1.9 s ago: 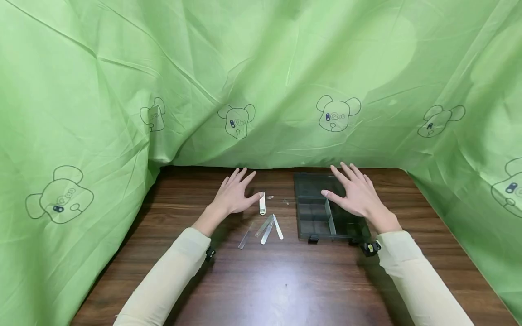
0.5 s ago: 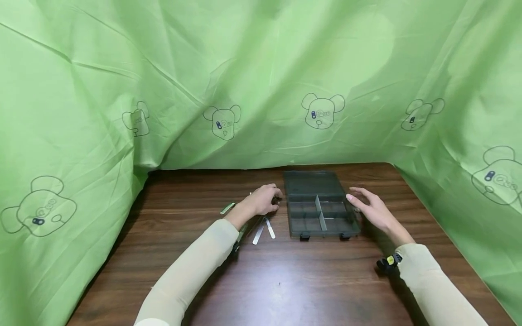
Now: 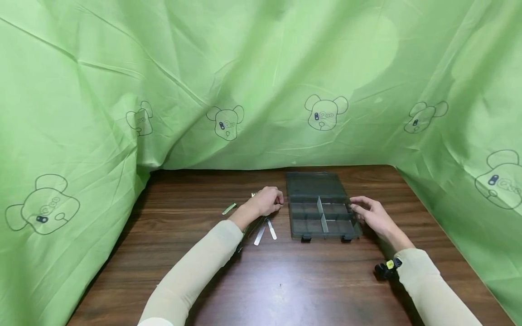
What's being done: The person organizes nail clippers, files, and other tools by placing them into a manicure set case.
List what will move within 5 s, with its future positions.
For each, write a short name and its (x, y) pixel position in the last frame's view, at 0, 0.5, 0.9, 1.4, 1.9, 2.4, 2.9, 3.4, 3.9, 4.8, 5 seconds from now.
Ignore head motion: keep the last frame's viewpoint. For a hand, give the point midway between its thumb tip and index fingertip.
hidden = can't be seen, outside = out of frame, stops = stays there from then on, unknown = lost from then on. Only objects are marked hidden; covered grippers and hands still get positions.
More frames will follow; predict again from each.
clear artificial nail tip: hidden hidden hidden hidden hidden hidden hidden hidden hidden (279, 195) (291, 197)
left hand: (280, 206) (280, 206) (279, 206) (279, 208) (281, 205) (300, 204) (302, 202) (273, 192) (265, 197) (279, 197) (290, 199)

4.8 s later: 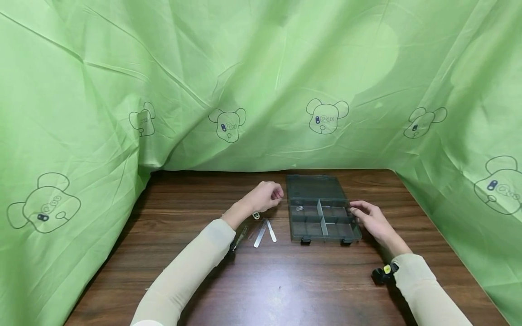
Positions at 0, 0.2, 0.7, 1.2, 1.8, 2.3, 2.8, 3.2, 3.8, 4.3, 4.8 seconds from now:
clear artificial nail tip: (280, 197) (291, 199) (304, 206) hidden hidden hidden hidden hidden hidden hidden hidden
large silver nail clipper: (255, 214) (255, 214) (255, 214) (254, 212) (253, 210) (250, 208) (255, 205) (271, 204) (304, 214) (311, 221) (310, 224)
left hand: (280, 199) (291, 201) (304, 207) (287, 198) (256, 200) (248, 207) (249, 207) (266, 207) (299, 218) (306, 224) (305, 224)

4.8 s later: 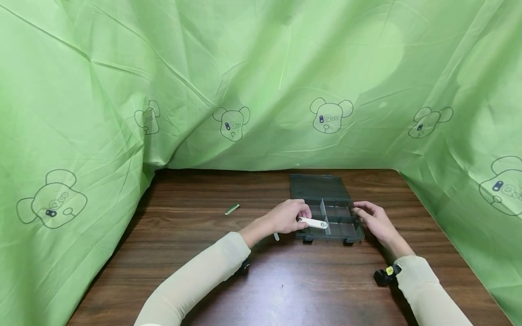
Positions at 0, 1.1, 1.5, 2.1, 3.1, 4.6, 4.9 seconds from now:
small silver nail clipper: (232, 209) (234, 208) (235, 208) (237, 209) (285, 206) (313, 221) (312, 226)
left hand: (308, 223) (251, 199) (236, 206) (237, 210) (285, 208) (313, 224) (302, 216)

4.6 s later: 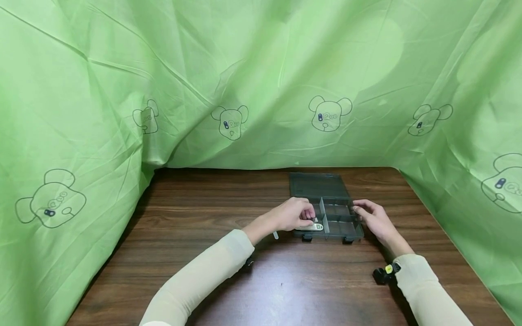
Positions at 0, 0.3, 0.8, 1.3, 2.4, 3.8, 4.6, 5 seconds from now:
white-handled nail file: (276, 235) (276, 235) (276, 235) (273, 227) (276, 226) (338, 219) (351, 225) (342, 227)
left hand: (312, 223) (301, 214) (275, 213) (272, 219) (271, 226) (333, 221) (346, 226) (330, 216)

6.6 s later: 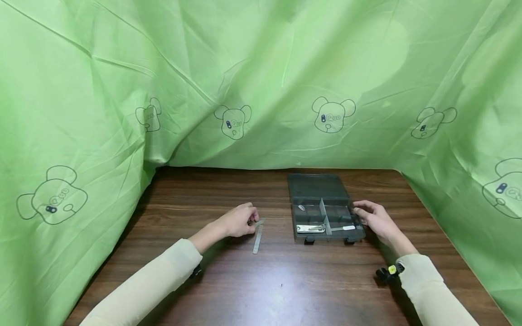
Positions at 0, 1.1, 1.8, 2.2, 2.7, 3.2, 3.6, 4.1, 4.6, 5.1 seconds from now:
translucent glass nail file: (255, 225) (296, 205) (339, 204) (346, 206) (336, 211) stops
translucent glass nail file: (250, 229) (250, 229) (250, 229) (250, 229) (250, 229) (249, 225) (249, 223) (248, 221) (250, 220) (253, 218)
left hand: (254, 227) (294, 205) (337, 205) (345, 207) (327, 205) (277, 205) (255, 214) (246, 222) (246, 222) (248, 219)

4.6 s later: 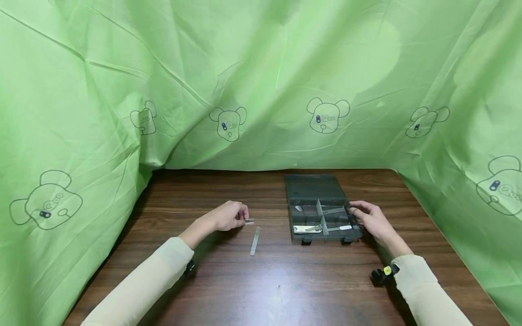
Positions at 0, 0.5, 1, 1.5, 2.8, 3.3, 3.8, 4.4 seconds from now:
translucent glass nail file: (244, 221) (247, 219) (282, 206) (316, 203) (333, 210) stops
left hand: (243, 224) (245, 220) (278, 208) (312, 206) (335, 202) (294, 207) (264, 218) (256, 235)

